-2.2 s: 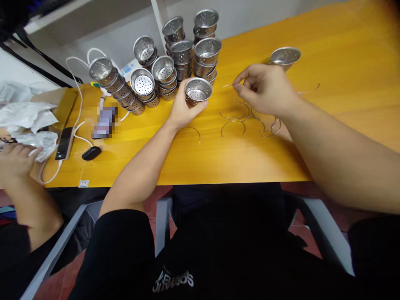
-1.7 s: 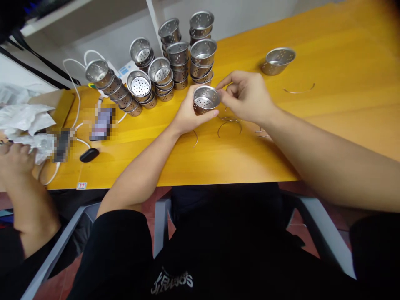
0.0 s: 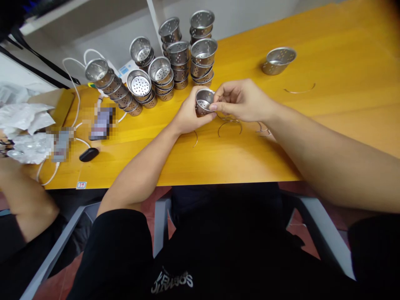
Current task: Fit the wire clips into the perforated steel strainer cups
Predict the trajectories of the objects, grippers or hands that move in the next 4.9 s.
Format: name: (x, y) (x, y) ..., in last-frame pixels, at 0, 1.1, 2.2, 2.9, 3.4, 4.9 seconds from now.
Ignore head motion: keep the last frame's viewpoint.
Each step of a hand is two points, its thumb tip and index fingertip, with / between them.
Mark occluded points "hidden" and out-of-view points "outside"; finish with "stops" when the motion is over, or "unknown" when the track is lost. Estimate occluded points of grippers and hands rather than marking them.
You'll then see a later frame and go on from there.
perforated steel strainer cup: (205, 102) (202, 99) (190, 93) (184, 93) (180, 91) (180, 91)
perforated steel strainer cup: (279, 61) (279, 61) (279, 61) (277, 60) (268, 51) (202, 94)
left hand: (215, 114)/(209, 91) (210, 111)/(205, 87) (194, 100)/(185, 80) (206, 113)/(209, 100) (204, 111)/(206, 96) (208, 108)/(200, 80)
right hand: (206, 113)/(214, 107) (206, 117)/(204, 108) (222, 94)/(218, 93) (258, 75)/(270, 69) (259, 62)/(261, 60) unknown

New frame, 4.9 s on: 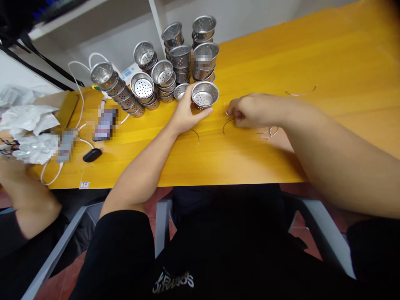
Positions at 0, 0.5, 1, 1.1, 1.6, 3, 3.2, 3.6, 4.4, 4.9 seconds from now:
perforated steel strainer cup: (204, 96) (201, 96) (203, 99) (204, 99) (201, 98) (212, 105) (212, 106) (209, 105) (209, 103) (206, 101)
curved wire clip: hidden hidden (244, 113) (244, 116) (241, 109) (221, 94) (217, 96) (213, 107) hidden hidden
left hand: (210, 110)/(202, 82) (209, 107)/(201, 80) (208, 110)/(202, 86) (209, 111)/(203, 86) (207, 114)/(199, 83) (221, 122)/(211, 91) (220, 121)/(212, 93) (216, 121)/(211, 93) (215, 118)/(208, 86) (214, 113)/(205, 86)

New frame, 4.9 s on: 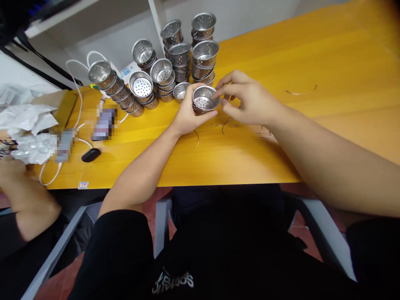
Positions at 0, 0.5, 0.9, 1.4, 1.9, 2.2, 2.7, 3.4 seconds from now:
perforated steel strainer cup: (205, 100) (205, 101) (208, 90) (193, 83) (185, 83) stops
left hand: (213, 113)/(204, 84) (214, 108)/(207, 84) (213, 102)/(200, 79) (196, 93)/(193, 93) (191, 91)/(190, 92) (190, 92)/(189, 93) (189, 93)/(187, 92) (194, 98)/(191, 103)
right hand: (212, 106)/(203, 100) (208, 117)/(204, 108) (212, 107)/(210, 100) (210, 113)/(206, 102) (210, 115)/(208, 113) (209, 118)/(209, 114) (210, 117)/(209, 114) (218, 52)/(214, 18)

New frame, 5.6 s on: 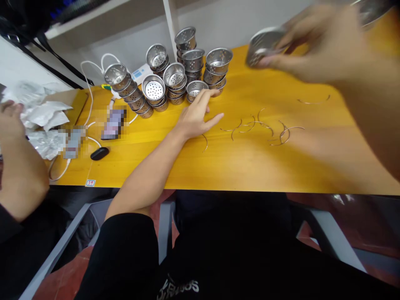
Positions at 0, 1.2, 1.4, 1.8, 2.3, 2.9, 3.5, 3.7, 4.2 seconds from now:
curved wire clip: hidden (229, 123) (239, 111) (242, 94) (233, 90) (229, 96) (224, 104) (223, 108) (222, 108)
left hand: (217, 117)/(220, 95) (216, 116)/(215, 93) (214, 114)/(213, 89) (220, 112)/(214, 87) (218, 108)/(209, 84) (221, 122)/(215, 88) (221, 120)/(218, 97) (218, 123)/(219, 97) (222, 121)/(218, 97)

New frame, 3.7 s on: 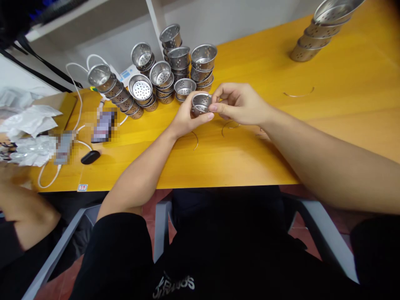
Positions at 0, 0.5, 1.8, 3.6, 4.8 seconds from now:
perforated steel strainer cup: (202, 104) (203, 104) (201, 99) (188, 81) (186, 83)
left hand: (207, 121)/(207, 95) (211, 118)/(206, 94) (206, 114)/(199, 84) (194, 96)/(179, 66) (189, 93)/(188, 81)
right hand: (210, 114)/(213, 107) (205, 114)/(215, 107) (205, 112)/(208, 106) (205, 111)/(202, 96) (204, 120)/(203, 115)

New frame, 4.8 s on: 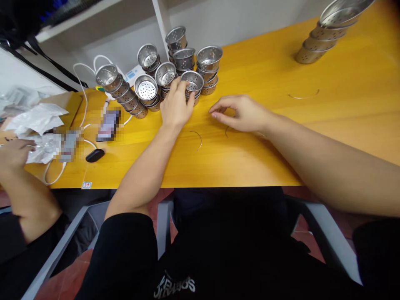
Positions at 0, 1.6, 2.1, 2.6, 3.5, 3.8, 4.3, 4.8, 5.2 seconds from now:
perforated steel strainer cup: (344, 13) (341, 16) hidden hidden (211, 105) (210, 102) (206, 100) (205, 104) (207, 101)
curved wire clip: hidden (245, 118) (245, 118) (245, 118) (246, 114) (245, 110) (237, 107) (235, 102) (233, 98)
left hand: (194, 93)/(193, 82) (210, 116)/(213, 111) (209, 117)/(212, 110) (211, 117)/(214, 103) (216, 118)/(212, 91) (216, 115)/(209, 89) (212, 111)/(205, 86) (217, 114)/(207, 91) (214, 110)/(209, 81)
right hand: (209, 120)/(207, 116) (246, 66)/(249, 51) unknown

